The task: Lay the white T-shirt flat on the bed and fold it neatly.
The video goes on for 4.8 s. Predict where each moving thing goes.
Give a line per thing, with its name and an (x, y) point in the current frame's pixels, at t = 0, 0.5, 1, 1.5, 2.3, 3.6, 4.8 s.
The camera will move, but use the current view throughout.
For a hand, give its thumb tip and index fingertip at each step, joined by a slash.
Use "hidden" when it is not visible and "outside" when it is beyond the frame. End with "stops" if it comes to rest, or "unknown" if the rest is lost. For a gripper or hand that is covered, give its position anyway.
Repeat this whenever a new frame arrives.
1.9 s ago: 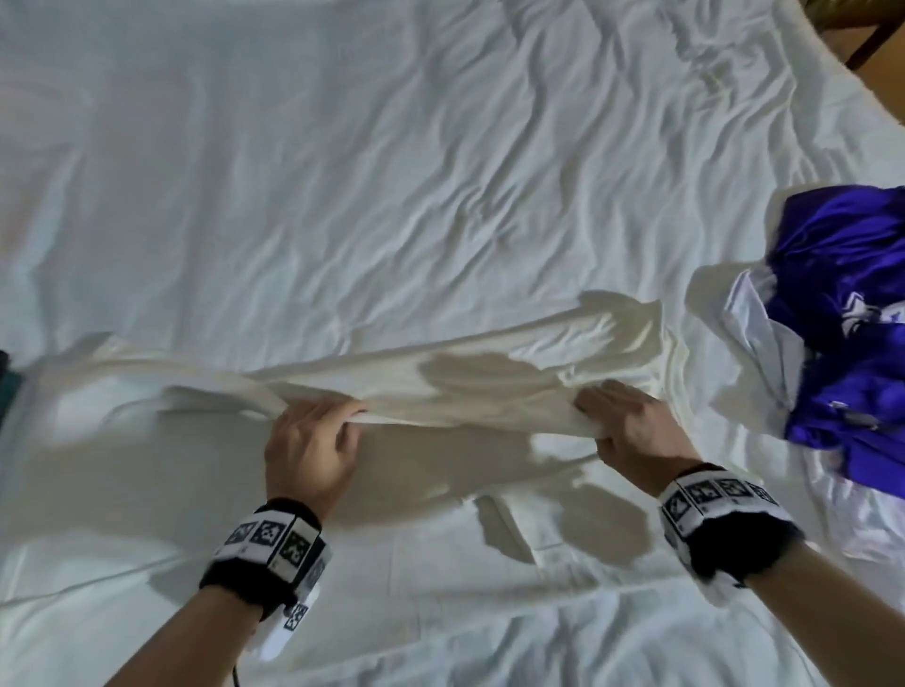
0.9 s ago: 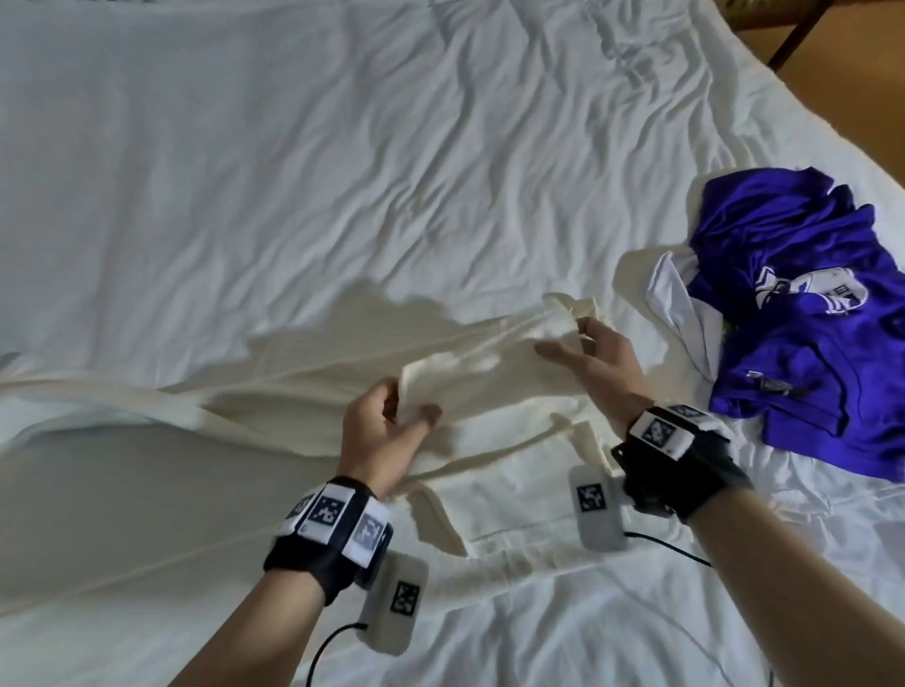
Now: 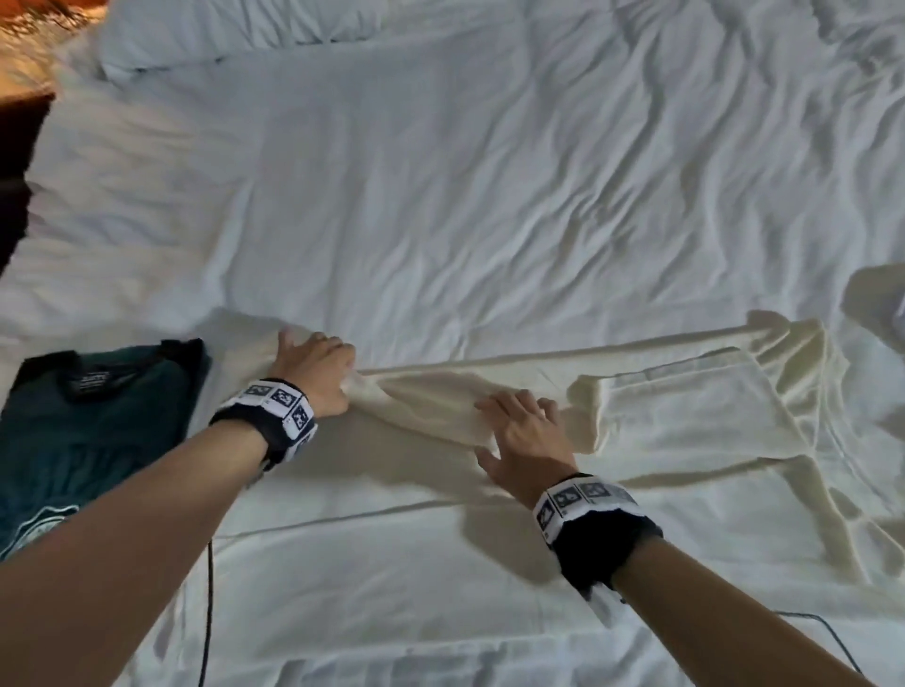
cream-white T-shirt with football player print: (488, 496) (521, 484) (528, 481) (526, 481) (525, 476) (513, 491) (486, 494)
left hand: (338, 394)/(349, 373) (234, 510)/(248, 451) (218, 542)/(249, 475) (265, 397)/(246, 428) (240, 405)/(234, 403) (269, 535)/(266, 524) (567, 490)/(566, 495)
right hand: (479, 462)/(480, 419) (481, 468)/(446, 426) (494, 471)/(445, 444) (415, 491)/(414, 432) (418, 493)/(420, 437) (475, 507)/(480, 504) (793, 520)/(833, 481)

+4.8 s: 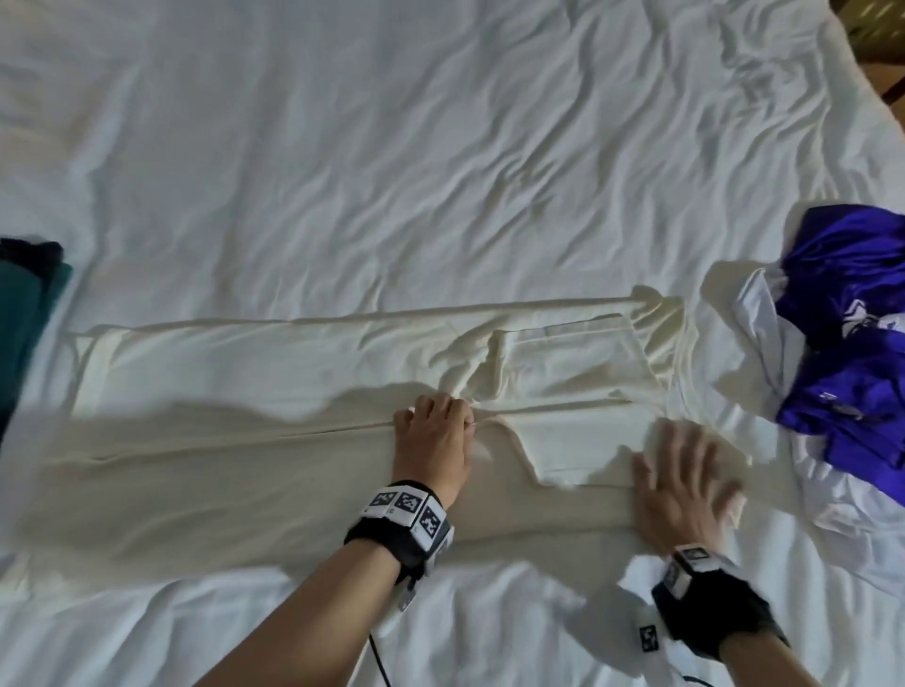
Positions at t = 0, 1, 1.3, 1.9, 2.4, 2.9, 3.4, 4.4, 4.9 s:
cream-white T-shirt with football player print: (389, 432) (412, 424) (420, 428) (518, 410) (561, 429) (596, 424) (580, 419) (410, 481) (415, 480)
left hand: (465, 429)/(464, 433) (138, 358)/(158, 323) (224, 321)/(240, 328) (443, 297)/(422, 293) (596, 309)/(593, 297) (619, 312)/(603, 305) (471, 317)/(459, 321) (382, 525)/(378, 463) (322, 422)/(306, 403)
right hand: (642, 456)/(674, 427) (96, 597)/(91, 571) (220, 533)/(236, 502) (477, 487)/(472, 456) (627, 495)/(649, 473) (709, 501)/(753, 523) (488, 503)/(467, 515) (396, 548)/(407, 478) (505, 427)/(527, 410)

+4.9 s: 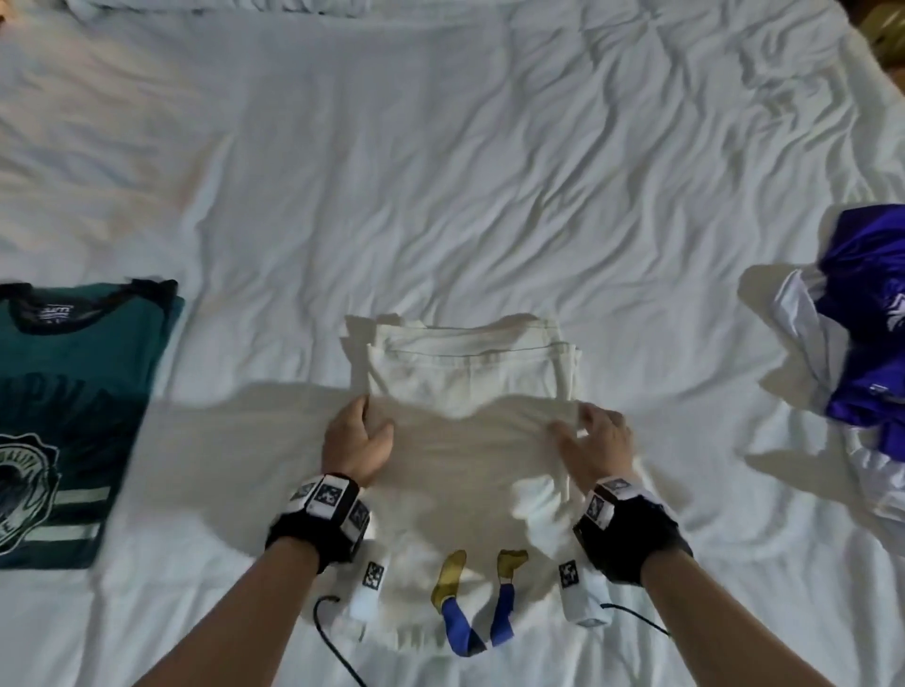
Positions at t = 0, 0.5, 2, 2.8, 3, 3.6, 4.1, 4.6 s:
cream-white T-shirt with football player print: (474, 475) (471, 329) (436, 385) (466, 413) (462, 416) (392, 474) (469, 431) (495, 416)
left hand: (390, 422)/(374, 408) (386, 247)/(372, 238) (338, 449)/(312, 423) (346, 353)/(346, 374) (334, 355)/(331, 368) (447, 385)/(476, 361) (488, 309)/(475, 308) (403, 366)/(387, 372)
right hand: (554, 424)/(573, 410) (566, 250)/(561, 239) (527, 446)/(558, 412) (531, 487)/(532, 504) (438, 535)/(450, 550) (414, 587)/(442, 568) (592, 466)/(600, 454) (460, 487)/(470, 504)

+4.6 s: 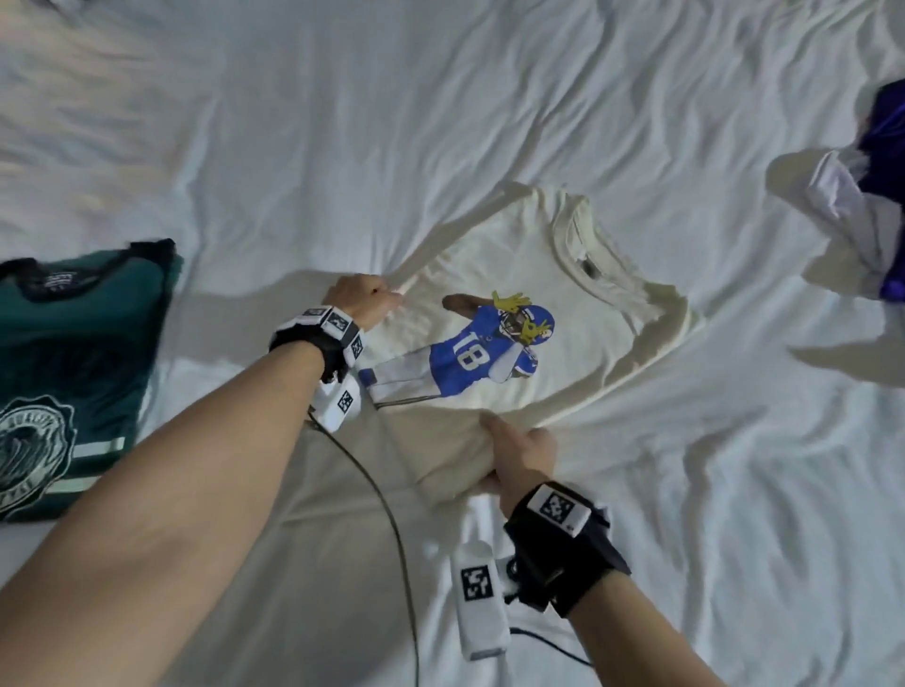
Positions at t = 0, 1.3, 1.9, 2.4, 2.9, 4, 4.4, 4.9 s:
cream-white T-shirt with football player print: (509, 340) (501, 497) (502, 515) (503, 516) (495, 484) outside outside outside
left hand: (408, 298)/(392, 308) (368, 582)/(356, 601) (365, 598)/(362, 626) (371, 586)/(337, 565) (404, 493)/(369, 448) outside outside outside
right hand: (477, 411)/(490, 429) (629, 567)/(657, 580) (651, 599)/(645, 596) (659, 585)/(691, 535) (585, 484)/(625, 432) (34, 270)/(35, 236) (45, 359)/(82, 317) (77, 421)/(88, 420)

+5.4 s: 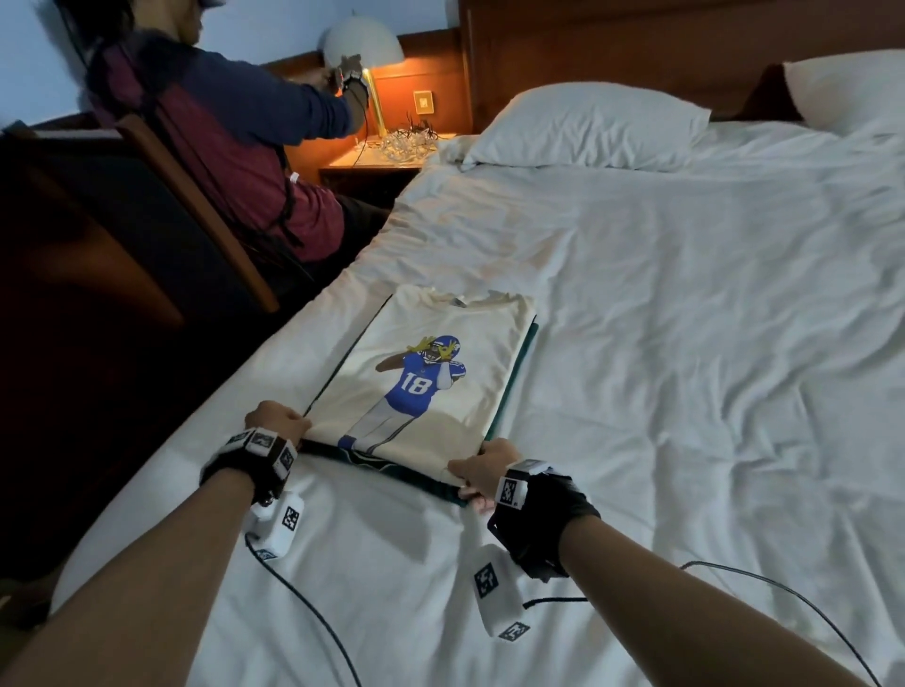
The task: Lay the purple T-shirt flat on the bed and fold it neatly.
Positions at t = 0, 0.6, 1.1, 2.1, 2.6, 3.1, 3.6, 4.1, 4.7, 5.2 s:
cream-white T-shirt with football player print: (421, 382) (509, 319) stops
left hand: (310, 427)/(305, 436) outside outside unknown
right hand: (448, 467)/(454, 471) outside outside unknown

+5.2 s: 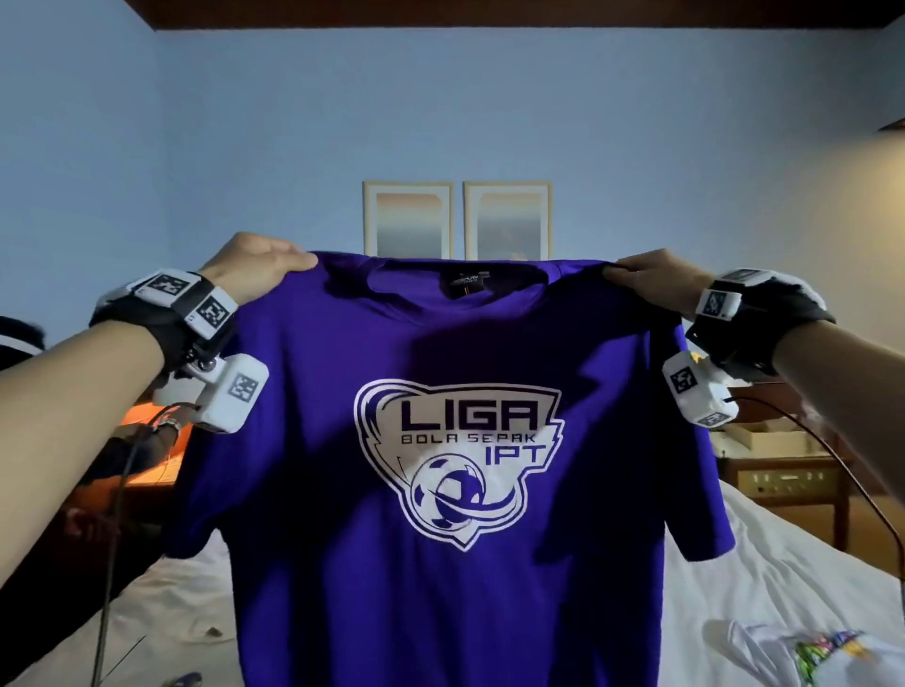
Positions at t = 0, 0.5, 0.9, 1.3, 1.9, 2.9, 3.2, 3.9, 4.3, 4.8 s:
purple T-shirt with soccer logo: (452, 475) (448, 439) (473, 440) (483, 490) (375, 429) outside outside outside outside outside
left hand: (319, 258)/(311, 264) (311, 206)/(305, 214) (328, 201)/(315, 209) (333, 265)/(325, 271) (221, 171)/(232, 190) outside outside outside outside outside
right hand: (603, 265)/(607, 284) (614, 229)/(611, 237) (627, 220)/(623, 244) (610, 267)/(619, 284) (502, 242)/(494, 266) (640, 609)/(614, 580) (664, 618)/(654, 582) outside outside outside

